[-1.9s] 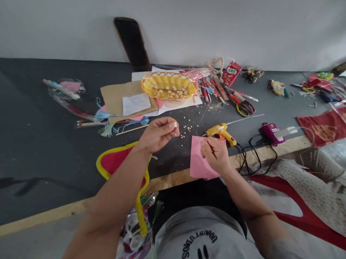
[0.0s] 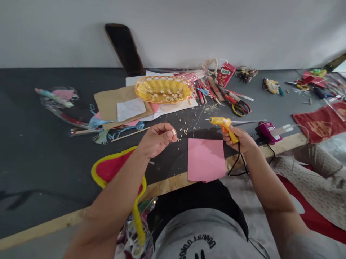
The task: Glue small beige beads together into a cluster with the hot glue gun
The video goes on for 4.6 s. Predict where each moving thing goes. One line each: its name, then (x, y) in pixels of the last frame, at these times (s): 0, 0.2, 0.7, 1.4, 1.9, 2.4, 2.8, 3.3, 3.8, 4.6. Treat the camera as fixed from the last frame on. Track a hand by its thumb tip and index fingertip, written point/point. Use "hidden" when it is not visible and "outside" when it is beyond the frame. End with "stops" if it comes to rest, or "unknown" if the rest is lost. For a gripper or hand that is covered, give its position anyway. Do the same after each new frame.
beige bead cluster: (174, 132) (176, 132) (177, 133) (177, 133) (177, 133) (178, 134) (177, 133) (174, 129) (168, 123) (157, 119)
yellow hot glue gun: (223, 124) (231, 124) (210, 143) (207, 143) (207, 143) (207, 143) (207, 143) (218, 136) (211, 137) (213, 136)
left hand: (174, 134)/(173, 134) (175, 134)/(173, 134) (177, 134)/(175, 135) (178, 135)/(176, 136) (178, 135)/(177, 137) (178, 135)/(177, 137) (178, 135)/(176, 136) (175, 130)/(172, 132) (168, 125)/(165, 128) (157, 119)/(154, 126)
right hand: (227, 126)/(224, 131) (224, 132)/(221, 131) (211, 152)/(203, 154) (208, 153)/(204, 158) (208, 153)/(205, 158) (208, 153)/(205, 157) (207, 153)/(204, 158) (220, 136)/(219, 149) (216, 132)/(216, 130) (170, 136)/(171, 139)

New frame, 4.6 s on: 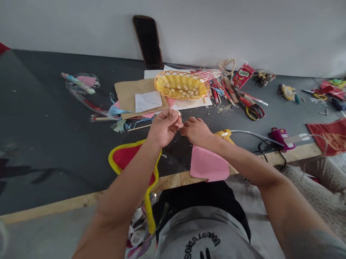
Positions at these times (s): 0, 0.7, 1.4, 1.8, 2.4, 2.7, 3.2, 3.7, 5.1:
beige bead cluster: (179, 113) (195, 130) (198, 134) (199, 135) (201, 141) (202, 140) (202, 143) stops
left hand: (181, 112)/(175, 119) (196, 131)/(193, 133) (200, 134)/(195, 137) (200, 136)/(195, 139) (203, 140)/(199, 142) (205, 141)/(200, 143) (204, 144)/(199, 146) (205, 146)/(199, 149) (205, 144)/(202, 146)
right hand: (184, 132)/(184, 135) (203, 134)/(200, 134) (204, 136)/(202, 137) (203, 137)/(200, 138) (200, 144)/(199, 137) (201, 142)/(200, 138) (202, 146)/(200, 140) (202, 146)/(199, 143) (202, 147)/(202, 141)

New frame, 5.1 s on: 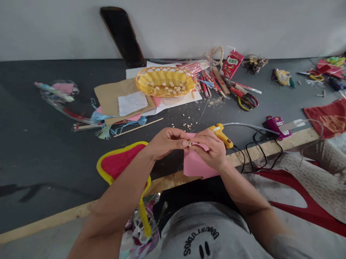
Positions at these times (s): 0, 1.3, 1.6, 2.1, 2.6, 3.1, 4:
beige bead cluster: (190, 143) (186, 136) (184, 131) (184, 131) (184, 132) stops
yellow hot glue gun: (218, 131) (215, 131) (214, 131) (231, 118) (222, 137) (219, 138) (219, 138)
left hand: (190, 144)/(189, 145) (188, 136)/(185, 137) (185, 132)/(183, 133) (185, 132)/(183, 133) (185, 133)/(184, 135) (188, 135)/(185, 136) (187, 135)/(185, 136)
right hand: (190, 146)/(188, 141) (218, 139)/(220, 131) (220, 137)/(220, 135) (237, 128)/(232, 125) (225, 144)/(222, 137) (222, 146)/(221, 138) (220, 146)/(221, 138)

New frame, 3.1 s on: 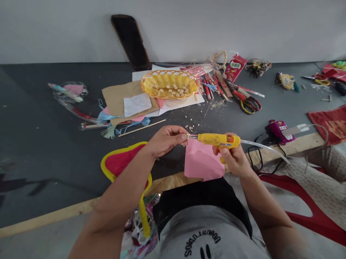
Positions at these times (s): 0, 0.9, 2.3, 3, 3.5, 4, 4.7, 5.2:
beige bead cluster: (188, 135) (188, 135) (168, 114) (159, 111) (161, 112) (164, 114) (188, 135) (190, 135)
left hand: (189, 137)/(187, 137) (189, 137)/(186, 137) (169, 114)/(166, 120) (159, 108)/(158, 115) (159, 109)/(159, 117) (165, 112)/(163, 118) (189, 136)/(187, 138) (190, 136)/(188, 139)
right hand: (223, 149)/(222, 141) (221, 148)/(222, 140) (218, 127)/(216, 125) (178, 126)/(176, 127) (187, 125)/(183, 126) (188, 133)/(188, 136) (194, 136)/(191, 137) (196, 138)/(194, 138)

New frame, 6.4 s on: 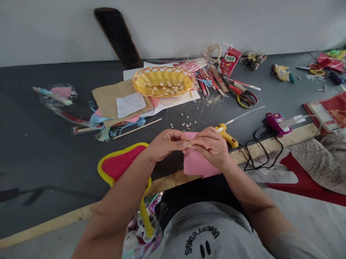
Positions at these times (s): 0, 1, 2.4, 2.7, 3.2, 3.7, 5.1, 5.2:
beige bead cluster: (190, 145) (192, 148) (191, 152) (191, 151) (192, 151) (192, 148) (191, 131) (196, 132)
yellow hot glue gun: (222, 132) (222, 132) (222, 132) (222, 132) (222, 132) (222, 132) (220, 121) (224, 120)
pink paper sheet: (202, 157) (202, 157) (202, 157) (202, 157) (202, 157) (202, 157) (211, 139) (213, 140)
left hand: (192, 145)/(188, 148) (192, 148)/(190, 150) (193, 155)/(189, 155) (193, 155)/(188, 156) (193, 153)/(190, 153) (195, 151)/(192, 151) (195, 134)/(189, 133) (200, 134)/(194, 134)
right hand: (189, 146)/(188, 144) (190, 151)/(188, 147) (191, 155)/(189, 152) (191, 155)/(189, 151) (192, 155)/(189, 149) (191, 151)/(190, 148) (222, 124)/(219, 116) (203, 135)/(198, 124)

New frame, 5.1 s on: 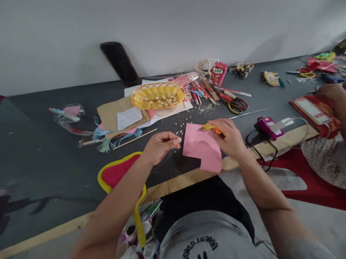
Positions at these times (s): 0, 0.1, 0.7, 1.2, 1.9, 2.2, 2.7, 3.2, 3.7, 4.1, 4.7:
beige bead cluster: (180, 140) (183, 141) (180, 135) (185, 130) (185, 131) (181, 136) (179, 136) (179, 139) stops
left hand: (181, 142)/(178, 141) (186, 142)/(182, 142) (180, 135)/(176, 138) (180, 135)/(177, 137) (181, 139)/(179, 136) (179, 137)/(181, 139) (180, 137)/(180, 139) (180, 139)/(179, 142) (180, 139)/(180, 143) (179, 139)/(181, 141) (180, 143)/(180, 143)
right hand: (210, 131)/(207, 124) (190, 143)/(185, 133) (178, 137)/(176, 134) (183, 133)/(183, 129) (182, 135)/(183, 129) (179, 140)/(177, 134) (180, 139)/(177, 136) (179, 142)/(178, 138) stops

